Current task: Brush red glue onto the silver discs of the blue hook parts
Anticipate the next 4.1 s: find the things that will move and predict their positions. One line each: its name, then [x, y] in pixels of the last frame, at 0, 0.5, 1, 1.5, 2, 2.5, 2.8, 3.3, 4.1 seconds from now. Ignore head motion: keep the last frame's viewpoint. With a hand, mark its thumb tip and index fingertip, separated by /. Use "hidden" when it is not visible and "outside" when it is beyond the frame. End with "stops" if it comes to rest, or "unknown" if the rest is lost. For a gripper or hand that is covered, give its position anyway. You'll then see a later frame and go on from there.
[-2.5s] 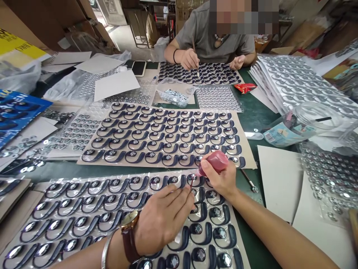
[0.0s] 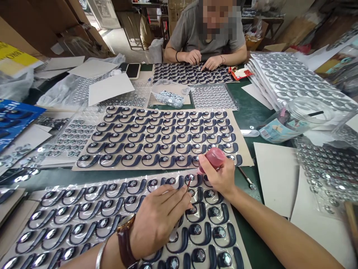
red glue squeeze bottle: [213, 158] [212, 159] [221, 155] [281, 262] outside outside outside outside outside
thin glue brush: [185, 194] [173, 213] [162, 204] [197, 263] outside outside outside outside outside
left hand: [183, 207]/[195, 200] [180, 202]/[193, 196] [177, 200]/[185, 193] outside outside outside outside outside outside
right hand: [201, 160]/[203, 166] [200, 161]/[203, 169] [210, 155]/[208, 159] [261, 253]/[254, 246] outside outside outside outside outside

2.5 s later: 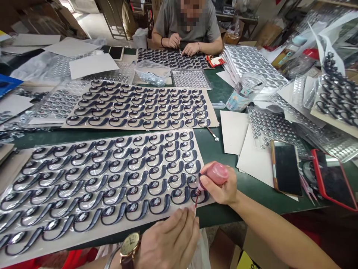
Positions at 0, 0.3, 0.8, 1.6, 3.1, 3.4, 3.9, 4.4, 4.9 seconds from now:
red glue squeeze bottle: [215, 174] [217, 171] [219, 169] [219, 170] [211, 159] [210, 160] [211, 157] [213, 156] [214, 155]
thin glue brush: [195, 209] [196, 209] [196, 208] [194, 206] [190, 190] [191, 190] [191, 191] [191, 191] [191, 187]
left hand: [189, 244]/[200, 223] [191, 245]/[200, 222] [195, 247]/[201, 220] [191, 236]/[199, 218] [192, 218]/[194, 202] [194, 218]/[194, 202] [194, 216]/[194, 202] [193, 215]/[194, 201] [190, 209]/[194, 198]
right hand: [202, 179]/[204, 177] [202, 176]/[203, 174] [205, 172]/[205, 174] [207, 172]/[207, 176] [200, 163]/[199, 161] [197, 164]/[198, 162] [199, 160]/[198, 159] [201, 158]/[201, 159] [202, 158]/[202, 160]

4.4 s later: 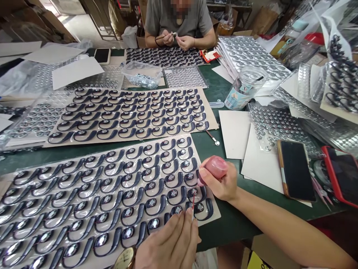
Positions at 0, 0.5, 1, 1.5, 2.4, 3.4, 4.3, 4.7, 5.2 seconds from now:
red glue squeeze bottle: [214, 168] [216, 168] [213, 170] [212, 152] [206, 157] [207, 152] [208, 154] [210, 156] [206, 138]
thin glue brush: [193, 209] [192, 209] [181, 227] [169, 225] [187, 189] [187, 189] [174, 200] [162, 188] [174, 183]
left hand: [197, 241]/[197, 222] [192, 241]/[197, 222] [183, 223]/[195, 216] [176, 215]/[189, 209] [184, 215]/[192, 199] [190, 217]/[192, 198] [178, 196]/[191, 190] [174, 186]/[182, 180] [174, 188]/[184, 177]
right hand: [201, 172]/[201, 172] [202, 172]/[203, 174] [200, 174]/[201, 178] [200, 160]/[200, 158] [193, 162]/[194, 159] [195, 156]/[195, 158] [195, 158]/[196, 162] [196, 161]/[197, 158] [194, 140]/[195, 141]

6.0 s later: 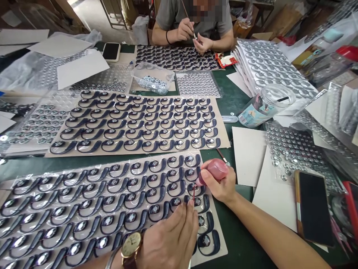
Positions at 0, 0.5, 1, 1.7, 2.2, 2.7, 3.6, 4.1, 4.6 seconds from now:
red glue squeeze bottle: [215, 170] [215, 170] [220, 168] [220, 168] [218, 168] [220, 168] [209, 157] [211, 156] [211, 154]
thin glue brush: [194, 202] [194, 202] [193, 203] [191, 204] [186, 211] [173, 207] [189, 185] stops
left hand: [191, 241]/[200, 217] [191, 238]/[200, 216] [190, 235]/[199, 215] [188, 226]/[198, 213] [187, 222]/[197, 211] [181, 204]/[193, 200] [184, 212]/[194, 195] stops
right hand: [201, 173]/[202, 171] [201, 173]/[201, 169] [206, 169]/[206, 169] [206, 168]/[206, 172] [204, 170]/[205, 175] [207, 167]/[206, 170] [197, 158]/[197, 159] [199, 156]/[200, 156] [199, 155]/[200, 156]

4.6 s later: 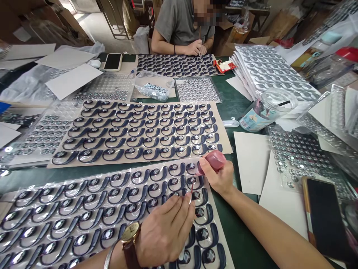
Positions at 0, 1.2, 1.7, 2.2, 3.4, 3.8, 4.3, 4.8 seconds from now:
red glue squeeze bottle: [213, 161] [213, 163] [215, 149] [212, 149] [212, 148] [212, 147] [213, 148] [212, 151]
thin glue brush: [190, 197] [172, 204] [170, 201] [188, 182] [191, 178] [189, 182] [186, 183] [169, 186]
left hand: [187, 224]/[196, 206] [180, 200]/[190, 194] [179, 196]/[188, 189] [188, 196]/[195, 185] [188, 202]/[196, 188] [188, 196]/[195, 187] [188, 193]/[196, 187] [181, 180]/[189, 174]
right hand: [201, 163]/[202, 163] [200, 165]/[204, 173] [202, 152]/[204, 151] [200, 150]/[200, 150] [200, 148]/[201, 151] [200, 147]/[206, 153] [202, 148]/[206, 157] [202, 150]/[204, 156]

